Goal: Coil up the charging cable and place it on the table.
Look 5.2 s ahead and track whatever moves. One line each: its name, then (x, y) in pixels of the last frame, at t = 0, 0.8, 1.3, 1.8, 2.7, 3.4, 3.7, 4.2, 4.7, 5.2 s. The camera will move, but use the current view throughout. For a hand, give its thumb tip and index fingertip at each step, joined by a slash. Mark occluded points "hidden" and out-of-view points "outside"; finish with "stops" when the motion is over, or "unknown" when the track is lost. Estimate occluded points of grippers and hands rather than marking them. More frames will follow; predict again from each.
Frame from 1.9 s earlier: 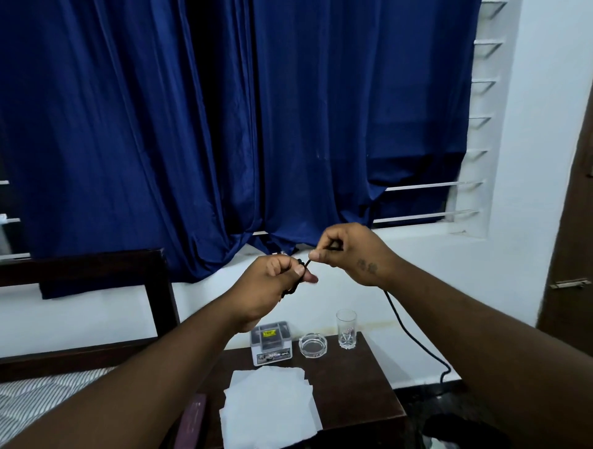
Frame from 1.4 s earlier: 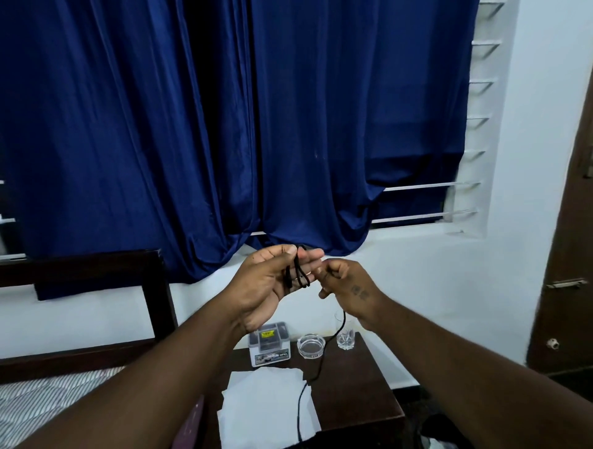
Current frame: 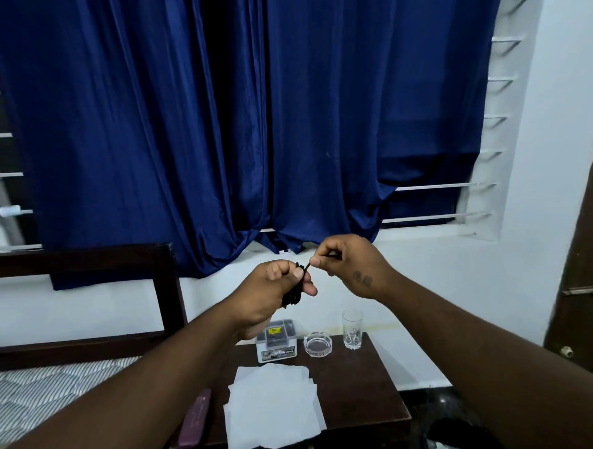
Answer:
black charging cable: (296, 285) (287, 280) (297, 283) (300, 289) (301, 286) (311, 295) (312, 302) (310, 296) stops
left hand: (299, 269)/(307, 281) (288, 265)/(296, 265) (301, 276)/(298, 286) (300, 281)/(309, 295) (287, 261)/(295, 282) (299, 273)/(309, 281) (309, 277)/(309, 289) (299, 273)/(303, 286) stops
right hand: (309, 260)/(316, 264) (298, 301)/(293, 313) (300, 306)/(302, 314) (312, 273)/(316, 283) (315, 281)/(300, 275) (316, 281)/(303, 272) (317, 283)/(304, 276) (326, 296)/(322, 299) (315, 283)/(308, 286) (308, 301)/(303, 288)

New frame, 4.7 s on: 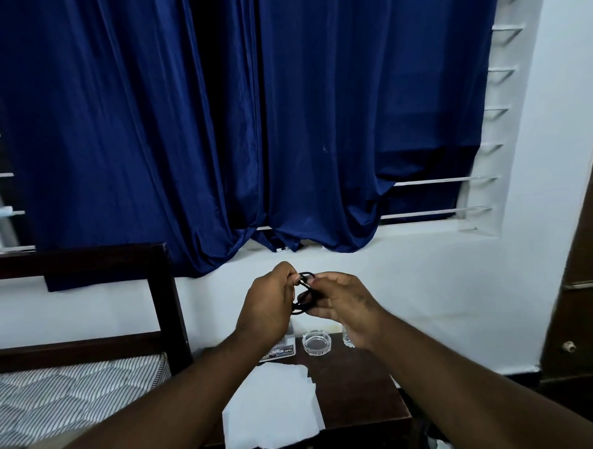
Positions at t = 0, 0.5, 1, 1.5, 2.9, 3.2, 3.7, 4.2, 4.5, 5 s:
black charging cable: (304, 294) (304, 296) (303, 295) (292, 290) (293, 281) (298, 281) (292, 283) (292, 284) (293, 285) (288, 286)
left hand: (292, 274)/(295, 284) (292, 275)/(296, 286) (293, 274)/(298, 285) (280, 264)/(286, 280) (277, 263)/(285, 273) (284, 267)/(292, 276) (274, 264)/(279, 276) (273, 263)/(278, 272) (268, 260)/(277, 268) (261, 269)/(278, 278)
right hand: (309, 283)/(303, 286) (302, 301)/(297, 288) (296, 297)/(309, 270) (301, 277)/(295, 281) (291, 281)/(294, 290) (296, 284)/(312, 281) (294, 280)/(291, 275) (287, 283)/(290, 277) (283, 283)/(290, 279) (284, 291)/(277, 299)

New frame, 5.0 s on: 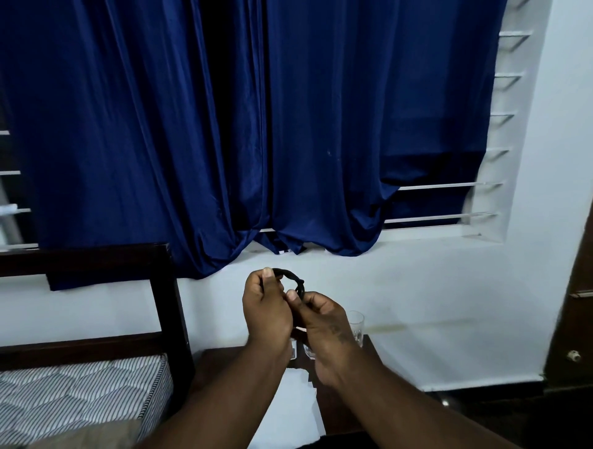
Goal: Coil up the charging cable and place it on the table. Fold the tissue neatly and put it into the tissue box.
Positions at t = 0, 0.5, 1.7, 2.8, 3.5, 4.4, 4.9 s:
black charging cable: (292, 289) (277, 316) (214, 352) (214, 365) (215, 360) stops
left hand: (266, 271)/(282, 281) (256, 301)/(265, 303) (201, 358)/(196, 357) (202, 370)/(202, 365) (199, 363)/(201, 353) (267, 404)/(271, 392) (276, 411)/(264, 390)
right hand: (288, 294)/(281, 302) (280, 314)/(277, 319) (226, 352)/(227, 353) (224, 360)/(225, 358) (232, 355)/(231, 345) (281, 394)/(276, 395) (286, 404)/(286, 388)

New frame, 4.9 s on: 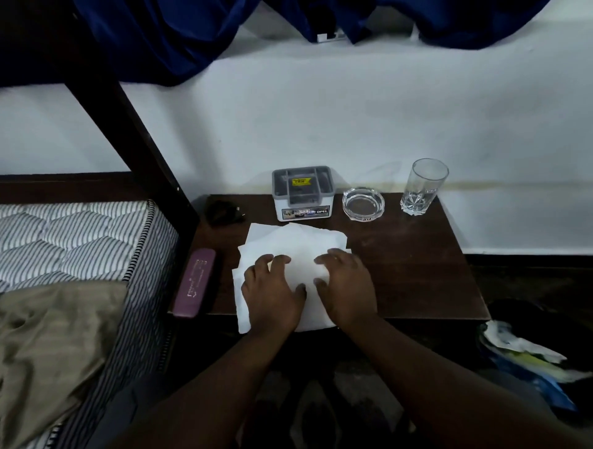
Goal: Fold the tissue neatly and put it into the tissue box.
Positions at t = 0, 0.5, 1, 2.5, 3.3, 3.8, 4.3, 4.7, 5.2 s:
bunch of white tissues: (296, 276) (296, 276) (297, 277) (300, 271) (305, 277) (304, 281) (290, 289) (280, 288) (281, 289)
left hand: (302, 285)/(287, 258) (305, 286)/(288, 260) (303, 287)/(286, 261) (276, 265)/(273, 254) (288, 262)/(283, 249) (292, 261)/(298, 255) (274, 293)/(276, 278) (262, 290)/(262, 283) (261, 293)/(260, 284)
right hand: (317, 280)/(317, 258) (334, 265)/(337, 244) (316, 263)/(322, 245) (335, 261)/(327, 261) (329, 241)/(323, 253) (315, 269)/(308, 260) (343, 249)/(349, 248) (337, 269)/(345, 249) (339, 257)/(342, 256)

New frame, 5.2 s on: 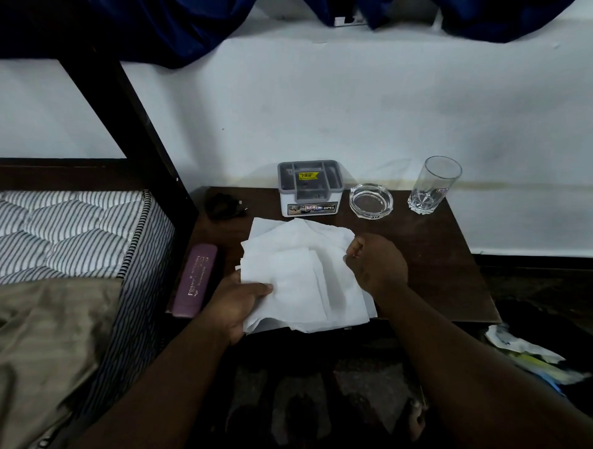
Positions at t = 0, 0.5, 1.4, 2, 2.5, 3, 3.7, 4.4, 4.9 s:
bunch of white tissues: (285, 288) (286, 289) (290, 281) (289, 298) (300, 291) (296, 316) (291, 314) (283, 293) (287, 297)
white tissue sheet: (335, 261) (329, 259) (345, 237) (322, 258) (309, 280) hidden hidden hidden hidden
white tissue sheet: hidden hidden hidden hidden hidden (293, 246) (282, 243) (318, 170) (289, 249)
left hand: (268, 293)/(265, 284) (269, 293)/(268, 284) (275, 284)/(278, 266) (285, 275)/(298, 258) (246, 233)/(295, 246) (275, 319)/(282, 300) (270, 312)/(278, 295) (266, 301)/(275, 280) (257, 272)/(278, 260)
right hand: (349, 257)/(352, 255) (331, 261)/(342, 245) (361, 215)/(368, 207) (327, 231)/(325, 210) (315, 245)/(314, 233) (329, 251)/(332, 240) (300, 251)/(308, 235) (353, 160)/(358, 158) (322, 243)/(320, 230)

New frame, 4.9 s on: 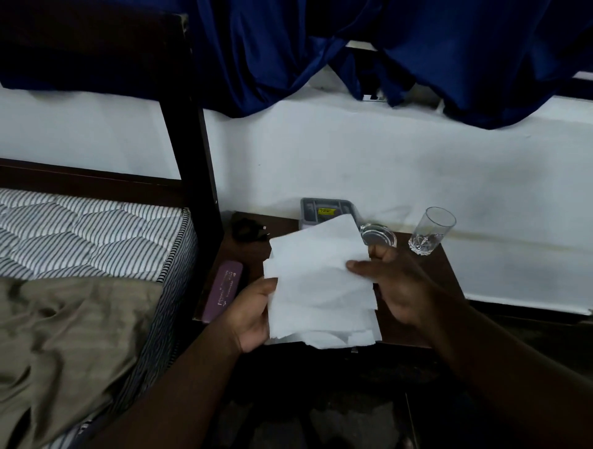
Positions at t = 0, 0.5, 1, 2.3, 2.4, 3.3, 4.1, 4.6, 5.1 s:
bunch of white tissues: (315, 310) (310, 296) (312, 287) (312, 283) (314, 285) (320, 292) (324, 291) (320, 298) (302, 316)
white tissue sheet: (322, 268) (316, 273) (319, 274) (313, 279) (315, 281) (321, 289) (324, 289) (321, 296) (302, 313)
left hand: (293, 285)/(308, 278) (285, 277)/(307, 267) (290, 293)/(309, 268) (289, 285)/(307, 265) (278, 265)/(306, 262) (273, 258)/(312, 269) (277, 260)/(311, 272) (275, 252)/(311, 267) (286, 308)/(294, 304)
right hand: (348, 267)/(345, 256) (340, 272)/(341, 260) (344, 254)/(350, 252) (340, 275)/(325, 273) (340, 279)/(327, 271) (353, 262)/(362, 267) (354, 258)/(364, 258) (345, 262)/(355, 263) (358, 280)/(362, 276)

